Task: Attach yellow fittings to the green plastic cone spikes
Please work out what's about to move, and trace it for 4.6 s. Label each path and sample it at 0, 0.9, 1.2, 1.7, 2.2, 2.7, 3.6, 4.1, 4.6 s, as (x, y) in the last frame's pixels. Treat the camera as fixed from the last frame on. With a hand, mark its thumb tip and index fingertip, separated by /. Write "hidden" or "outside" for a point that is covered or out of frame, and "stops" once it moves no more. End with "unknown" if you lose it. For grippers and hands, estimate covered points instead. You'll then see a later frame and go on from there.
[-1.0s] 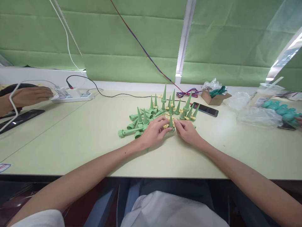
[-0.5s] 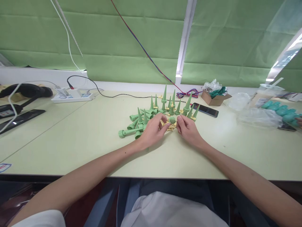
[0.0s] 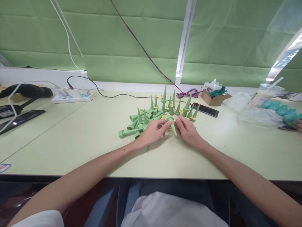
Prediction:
left hand: (172, 122)/(167, 132) (174, 129)/(167, 127) (174, 129)/(166, 128) (172, 130)/(169, 130) (168, 130)/(169, 130) (170, 121)/(167, 128) (174, 126)/(166, 131) (172, 129)/(170, 130) (170, 123)/(168, 122)
right hand: (176, 119)/(178, 129) (176, 119)/(180, 130) (176, 119)/(181, 133) (175, 120)/(183, 136) (174, 120)/(183, 136) (177, 118)/(180, 130) (174, 120)/(179, 132) (173, 120)/(180, 134) (178, 116)/(180, 128)

